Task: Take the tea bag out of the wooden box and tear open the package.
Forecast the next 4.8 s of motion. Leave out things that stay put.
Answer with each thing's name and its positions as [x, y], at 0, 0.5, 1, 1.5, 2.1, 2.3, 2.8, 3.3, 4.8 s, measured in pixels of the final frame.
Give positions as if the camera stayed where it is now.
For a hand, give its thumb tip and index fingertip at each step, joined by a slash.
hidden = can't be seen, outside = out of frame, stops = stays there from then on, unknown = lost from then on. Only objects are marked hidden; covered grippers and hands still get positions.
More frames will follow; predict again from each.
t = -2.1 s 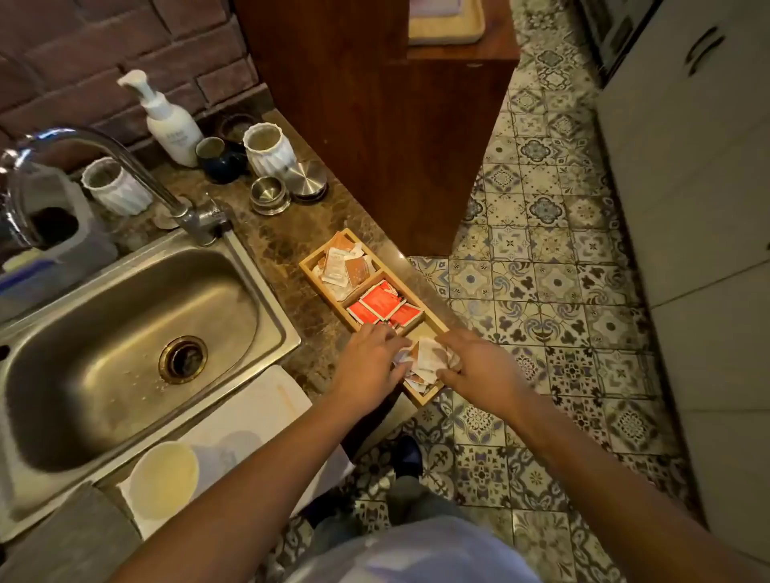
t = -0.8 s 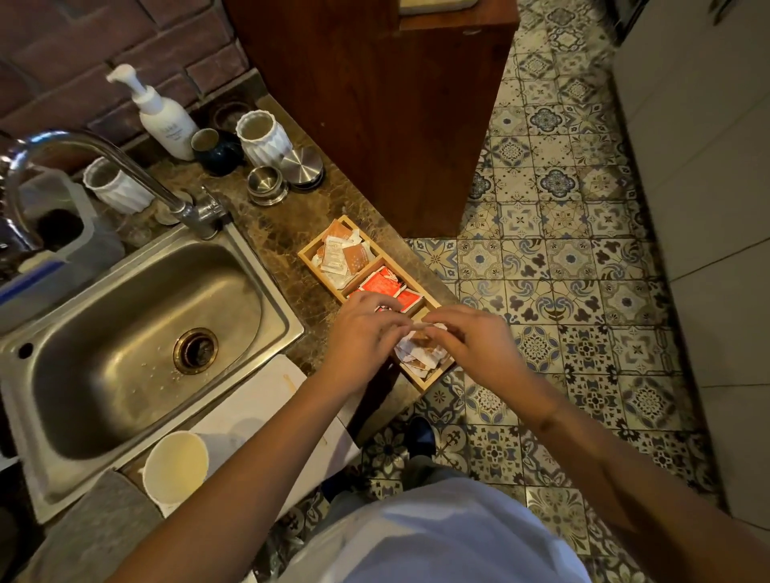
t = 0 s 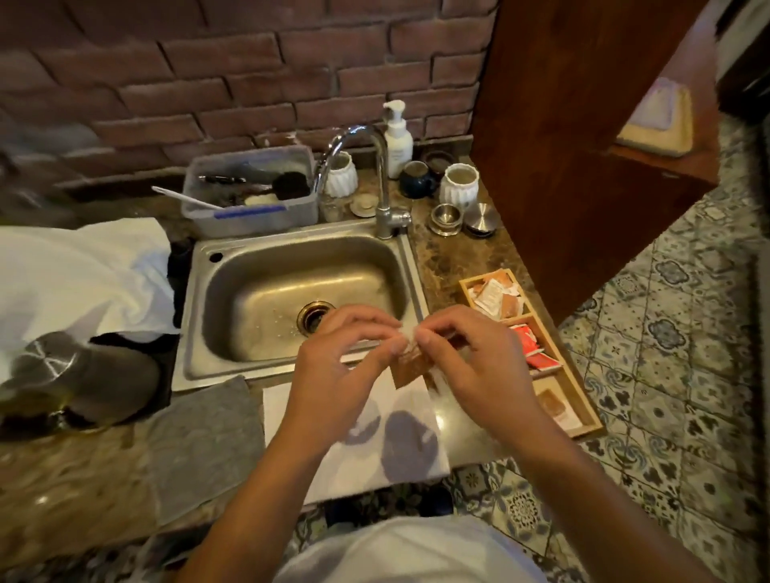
brown and white tea packet: [409, 361] [261, 379] [232, 370] [250, 358] [270, 375] [277, 395] [269, 410] [264, 404] [262, 379]
left hand: [401, 339]/[402, 334] [245, 363]/[262, 357] [213, 348]/[234, 343] [232, 335]/[249, 338] [264, 357]/[278, 362] [282, 367]/[289, 381] [278, 379]/[280, 397] [275, 368]/[280, 386] [268, 351]/[277, 355]
right hand: [419, 330]/[416, 333] [278, 361]/[267, 356] [246, 363]/[247, 364] [264, 351]/[268, 353] [284, 365]/[283, 373] [294, 365]/[293, 363] [284, 387]/[289, 391] [279, 374]/[288, 382] [287, 349]/[287, 347]

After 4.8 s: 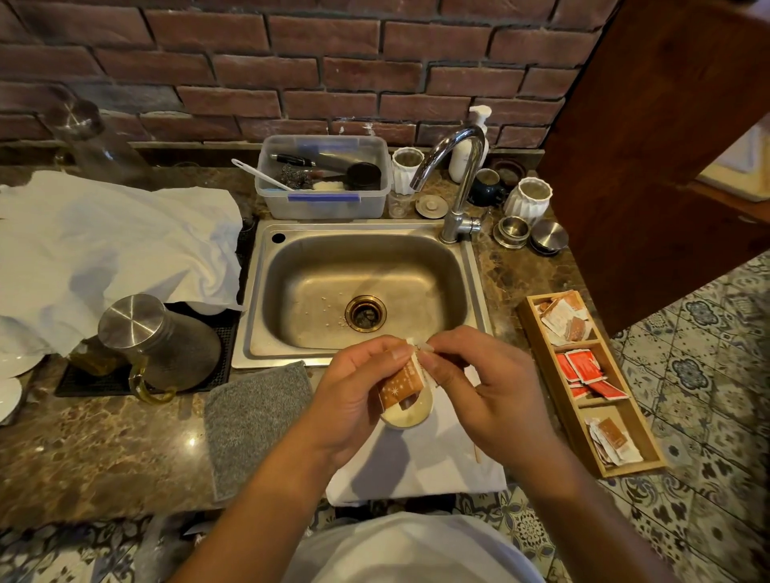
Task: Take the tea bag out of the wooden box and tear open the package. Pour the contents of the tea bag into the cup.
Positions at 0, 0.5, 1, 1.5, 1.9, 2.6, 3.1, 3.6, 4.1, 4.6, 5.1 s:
brown and white tea packet: [401, 380] [397, 380] [392, 363] [393, 349] [396, 350] [391, 360] [416, 379] [417, 380] [419, 381] [425, 384] [416, 373]
small white paper strip: hidden [422, 348] [429, 337] [433, 335] [439, 334] [480, 338] [515, 393] [515, 414] stops
left hand: [410, 352]/[424, 358] [408, 350]/[414, 364] [402, 342]/[414, 350] [422, 361]/[418, 369] [426, 359]/[421, 363] [388, 334]/[399, 360] [412, 359]/[429, 374] [411, 362]/[423, 373] [415, 363]/[423, 376] [419, 366]/[428, 376] [400, 357]/[414, 365]
right hand: [427, 353]/[422, 350] [437, 354]/[427, 342] [431, 354]/[428, 354] [435, 353]/[428, 347] [438, 353]/[431, 350] [486, 345]/[473, 354] [520, 399]/[514, 412] [519, 418]/[517, 427] [520, 423]/[524, 440] [523, 423]/[525, 433] [437, 385]/[428, 391]

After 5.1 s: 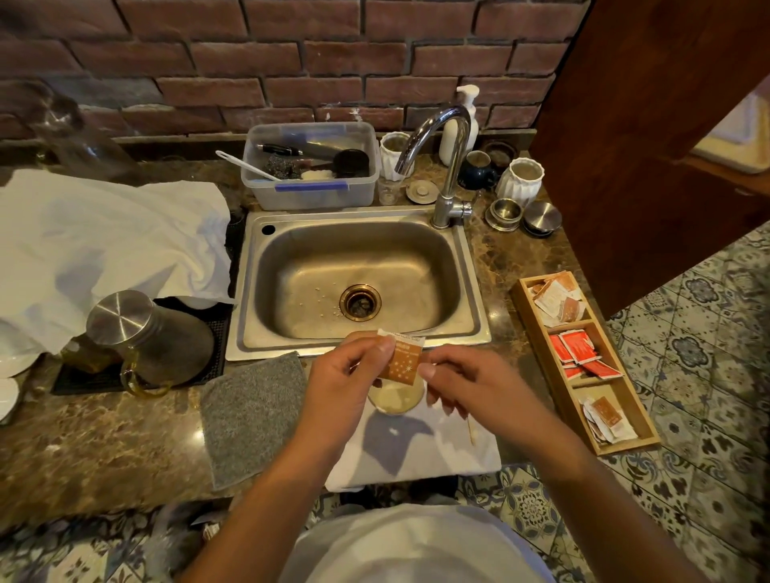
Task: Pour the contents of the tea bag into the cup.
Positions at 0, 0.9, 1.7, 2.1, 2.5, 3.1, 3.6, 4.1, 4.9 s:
brown and white tea packet: [402, 358] [395, 394] [396, 414] stops
left hand: [385, 343]/[400, 350] [388, 400]/[391, 405] [388, 414]/[391, 428] [390, 412]/[393, 428] [391, 407]/[394, 428] [388, 407]/[391, 428] stops
right hand: [423, 369]/[414, 375] [407, 401]/[406, 412] [405, 413]/[408, 431] [406, 411]/[413, 435] [408, 405]/[414, 432] stops

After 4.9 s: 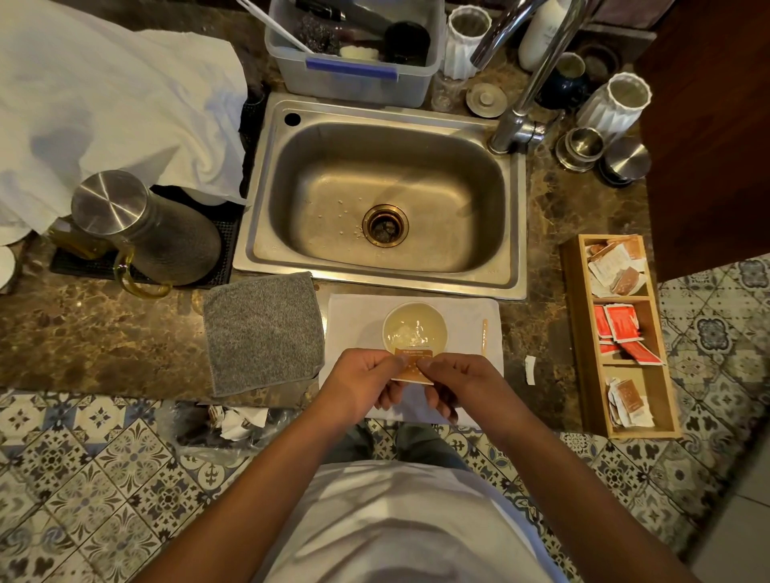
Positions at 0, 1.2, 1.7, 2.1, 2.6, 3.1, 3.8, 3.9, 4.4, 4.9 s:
brown and white tea packet: [413, 365] [414, 363] [411, 357] [411, 356] [414, 354] [413, 357] [413, 353] [414, 357] [415, 345] [417, 359]
left hand: [404, 356]/[402, 388] [406, 349]/[409, 387] [398, 346]/[401, 382] [399, 349]/[398, 378] [405, 347]/[407, 380] [406, 347]/[405, 383] [415, 349]/[404, 381] [420, 352]/[406, 385] [415, 343]/[406, 376] [416, 356]/[408, 386]
right hand: [424, 358]/[423, 391] [425, 353]/[424, 389] [428, 348]/[430, 382] [430, 349]/[430, 382] [430, 346]/[431, 375] [428, 353]/[429, 381] [429, 350]/[428, 377] [432, 349]/[433, 376] stops

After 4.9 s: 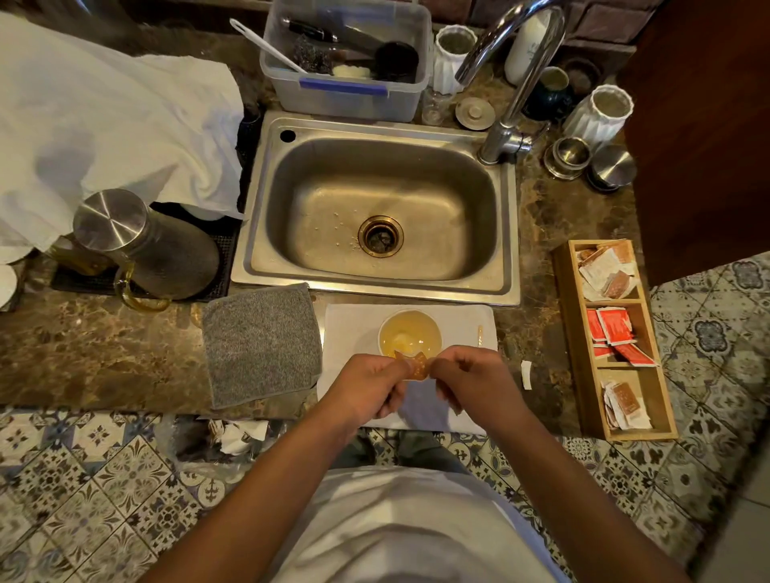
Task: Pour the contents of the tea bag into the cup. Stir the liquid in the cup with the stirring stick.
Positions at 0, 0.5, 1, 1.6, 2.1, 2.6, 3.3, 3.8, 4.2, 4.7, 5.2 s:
brown and white tea packet: [413, 365] [416, 363] [414, 360] [414, 368] [427, 362] [529, 391] [558, 393] [561, 388] [557, 390] [564, 392] [557, 395]
left hand: [411, 362]/[403, 392] [412, 358]/[402, 387] [408, 358]/[402, 385] [410, 360]/[400, 391] [417, 358]/[414, 372] [498, 386]/[491, 408] [517, 393]/[509, 407] [517, 382]/[512, 394] [519, 382]/[506, 390] [531, 386]/[506, 386] [449, 351]/[451, 346]
right hand: [433, 363]/[432, 380] [433, 361]/[429, 373] [435, 354]/[434, 381] [425, 361]/[431, 388] [442, 368]/[440, 387] [516, 406]/[514, 412] [539, 404]/[536, 422] [547, 404]/[538, 415] [542, 399]/[546, 413] [533, 394]/[546, 405] [491, 347]/[496, 338]

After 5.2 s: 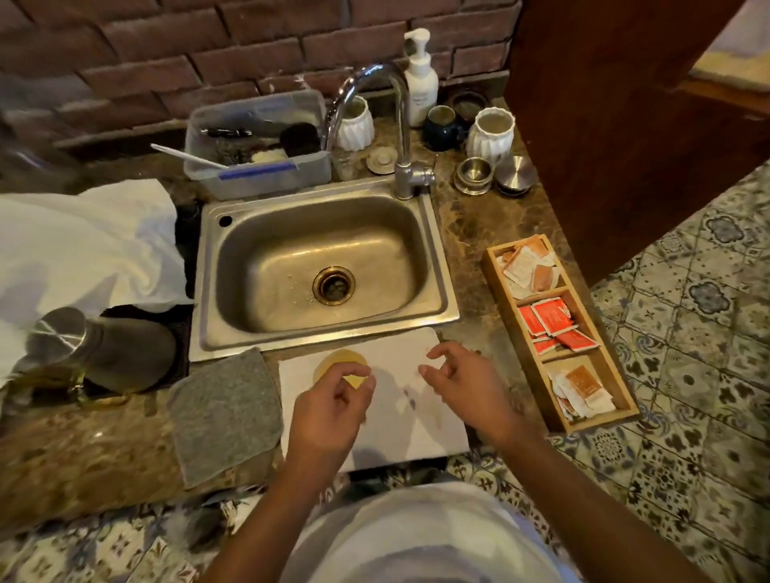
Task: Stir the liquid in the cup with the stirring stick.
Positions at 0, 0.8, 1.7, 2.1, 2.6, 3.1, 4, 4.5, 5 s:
brown and white tea packet: [478, 397] [444, 407] [444, 407] [444, 407] [444, 407] [444, 407] hidden hidden hidden
wooden stirring stick: [429, 363] [431, 368] [433, 332] [417, 305] [357, 359] [344, 372] [360, 386] [349, 371] hidden
left hand: [365, 380]/[366, 375] [310, 370]/[309, 382] [310, 368]/[308, 395] [311, 369]/[310, 400] stops
right hand: [420, 366]/[427, 356] [424, 391]/[434, 388] [428, 358]/[428, 355] [412, 329]/[399, 306] [372, 344]/[361, 347] [341, 362]/[345, 369] [350, 386]/[357, 376] [337, 373]/[340, 355] [341, 389]/[349, 380]

